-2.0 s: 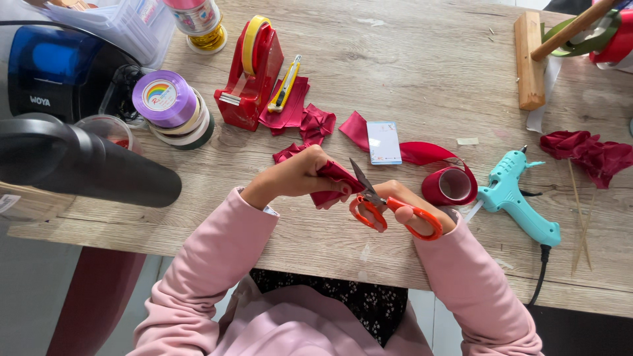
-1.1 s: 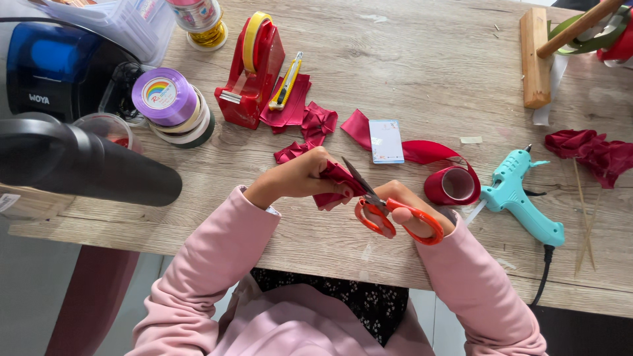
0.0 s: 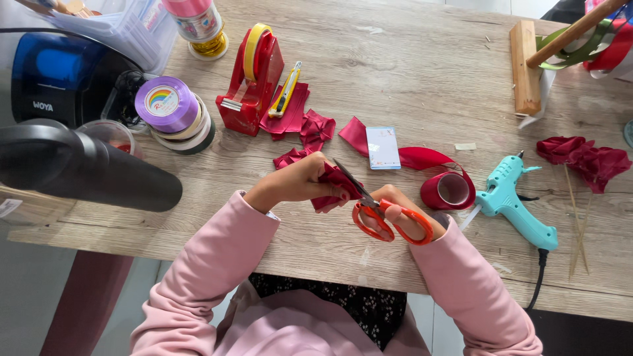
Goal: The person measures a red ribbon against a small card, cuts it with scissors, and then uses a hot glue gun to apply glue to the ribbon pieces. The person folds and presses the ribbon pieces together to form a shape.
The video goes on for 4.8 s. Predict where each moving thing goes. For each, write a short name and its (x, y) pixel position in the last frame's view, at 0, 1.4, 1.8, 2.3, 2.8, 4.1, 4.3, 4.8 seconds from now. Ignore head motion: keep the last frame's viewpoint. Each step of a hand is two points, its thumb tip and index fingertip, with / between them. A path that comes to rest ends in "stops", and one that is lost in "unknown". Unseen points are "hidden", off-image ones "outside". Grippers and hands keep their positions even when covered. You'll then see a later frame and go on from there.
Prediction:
orange-handled scissors: (378, 208) (401, 214) (409, 217) (399, 218) (393, 211) (393, 159) stops
stack of red ribbon pieces: (334, 187) (340, 194) (341, 202) (344, 208) (343, 201) (344, 162) (351, 163) (369, 168)
left hand: (350, 201)/(339, 209) (354, 205)/(343, 213) (354, 216)/(341, 223) (357, 222)/(346, 230) (358, 213)/(346, 222) (352, 143)/(371, 153) (354, 150)/(376, 156) (357, 159)/(369, 137)
right hand: (395, 212)/(377, 234) (424, 218)/(394, 238) (433, 222)/(402, 242) (419, 224)/(393, 243) (416, 225)/(400, 236) (341, 191)/(357, 160) (352, 182)/(360, 174) (369, 172)/(376, 169)

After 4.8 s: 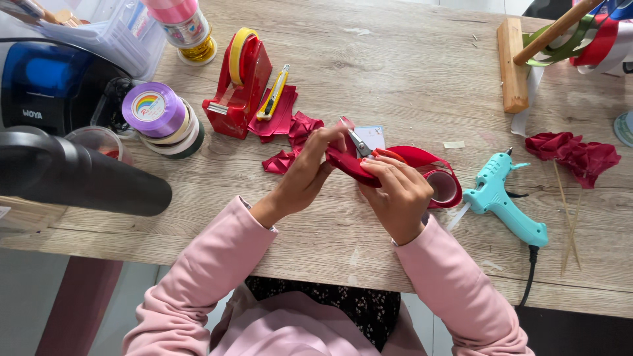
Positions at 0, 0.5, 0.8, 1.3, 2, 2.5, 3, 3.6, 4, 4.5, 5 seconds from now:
stack of red ribbon pieces: (352, 166) (355, 162) (353, 179) (351, 196) (356, 185) (356, 196) (347, 198) (343, 187) (315, 151) (292, 171) (294, 164)
left hand: (339, 157)/(350, 135) (332, 154)/(341, 154) (326, 162)/(347, 131) (357, 194)/(364, 202) (356, 194)/(358, 202) (359, 208)/(348, 215) (360, 204)/(359, 215) (356, 198)/(354, 199) (321, 154)/(325, 146) (281, 181)/(327, 123) (284, 174)/(318, 129)
right hand: (353, 170)/(360, 167) (361, 172)/(368, 168) (367, 188)/(374, 183) (356, 196)/(361, 184) (353, 190)/(351, 177) (354, 191)/(358, 184) (352, 185)/(349, 172) (359, 181)/(368, 134) (361, 184)/(375, 161) (371, 177)/(385, 151) (352, 186)/(361, 144)

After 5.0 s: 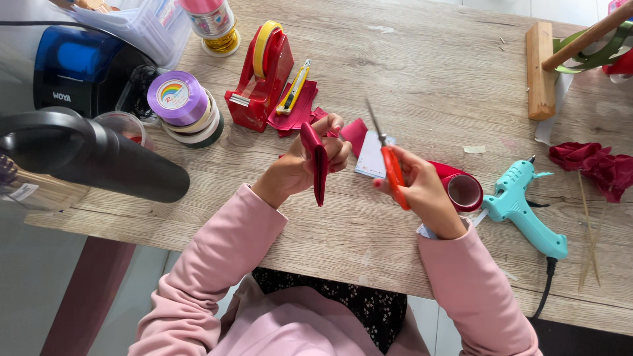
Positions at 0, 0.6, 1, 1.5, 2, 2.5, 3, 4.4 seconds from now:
orange-handled scissors: (390, 160) (406, 206) (399, 204) (402, 201) (399, 199) (391, 192) (390, 197) (385, 204)
stack of red ribbon pieces: (316, 160) (321, 150) (325, 151) (335, 157) (342, 171) (336, 159) (340, 162) (341, 174)
left hand: (307, 169)/(342, 126) (317, 159)/(334, 118) (322, 159)/(335, 122) (336, 170)/(342, 135) (352, 182)/(354, 174) (348, 163)/(349, 159) (352, 168)/(351, 165) (350, 180)/(350, 175)
right hand: (370, 186)/(381, 145) (485, 237)/(362, 212) (472, 223)/(361, 213) (457, 222)/(368, 212) (411, 216)/(367, 206) (388, 205)/(374, 184) (429, 213)/(369, 215) (414, 216)/(370, 224)

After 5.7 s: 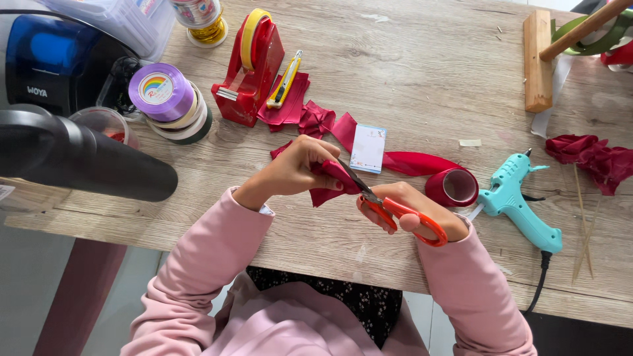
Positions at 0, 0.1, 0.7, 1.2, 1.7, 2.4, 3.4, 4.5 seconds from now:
orange-handled scissors: (382, 205) (381, 206) (375, 207) (380, 205) (378, 205) (378, 207) (430, 124) (441, 120)
stack of red ribbon pieces: (333, 181) (333, 181) (330, 181) (336, 178) (334, 179) (334, 190) (338, 150) (348, 149)
left hand: (347, 192)/(331, 191) (347, 191)/(329, 190) (346, 191)/(325, 188) (350, 186)/(334, 187) (347, 186)/(323, 187) (352, 200)/(337, 195) (349, 141)/(348, 139) (352, 150)/(354, 135)
right hand: (415, 227)/(373, 226) (414, 231)/(378, 225) (395, 228)/(372, 228) (401, 223)/(378, 227) (400, 224)/(373, 228) (379, 228)/(386, 224) (422, 145)/(443, 125) (436, 143)/(457, 141)

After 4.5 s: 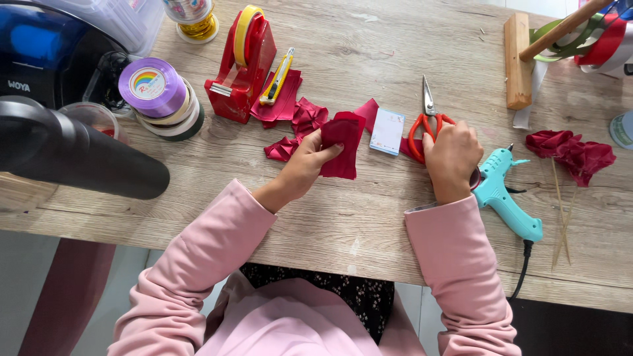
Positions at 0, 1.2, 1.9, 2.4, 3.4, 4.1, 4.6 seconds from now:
stack of red ribbon pieces: (341, 145) (359, 146) (359, 135) (362, 132) (348, 133) stops
left hand: (345, 146)/(347, 132) (352, 155)/(355, 138) (350, 146)/(347, 137) (357, 140)/(357, 125) (354, 141)/(341, 131) (341, 139)/(339, 137) (342, 139)/(335, 132)
right hand: (425, 140)/(445, 138) (363, 158)/(361, 144) (363, 146)/(362, 138) (374, 147)/(374, 143) (359, 150)/(363, 143) (368, 147)/(373, 145) (373, 147)/(375, 145)

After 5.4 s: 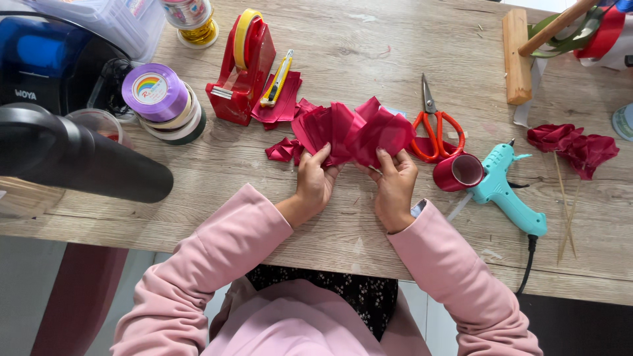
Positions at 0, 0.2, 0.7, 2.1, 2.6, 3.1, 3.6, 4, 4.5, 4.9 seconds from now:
red ribbon roll with loose end: (421, 146) (421, 146) (421, 146) (421, 146) (421, 146) (421, 146) (391, 115) (418, 108) (393, 125) (407, 136)
small white card: (398, 113) (398, 113) (398, 113) (398, 113) (407, 112) (410, 97) stops
left hand: (327, 143)/(324, 136) (329, 140)/(326, 133) (338, 137)/(343, 124) (341, 158)/(338, 150) (340, 157)/(338, 154) (350, 147)/(347, 146) (351, 148)/(347, 146) (352, 149)/(346, 145) (351, 151)/(350, 139) (365, 154)/(360, 140)
right hand: (380, 149)/(381, 145) (379, 149)/(380, 143) (359, 150)/(359, 139) (363, 165)/(367, 144) (386, 129)/(390, 116) (395, 112)/(399, 110) (384, 122)/(386, 118) (431, 94)/(424, 96) (390, 141)/(395, 107) (436, 144)/(436, 127)

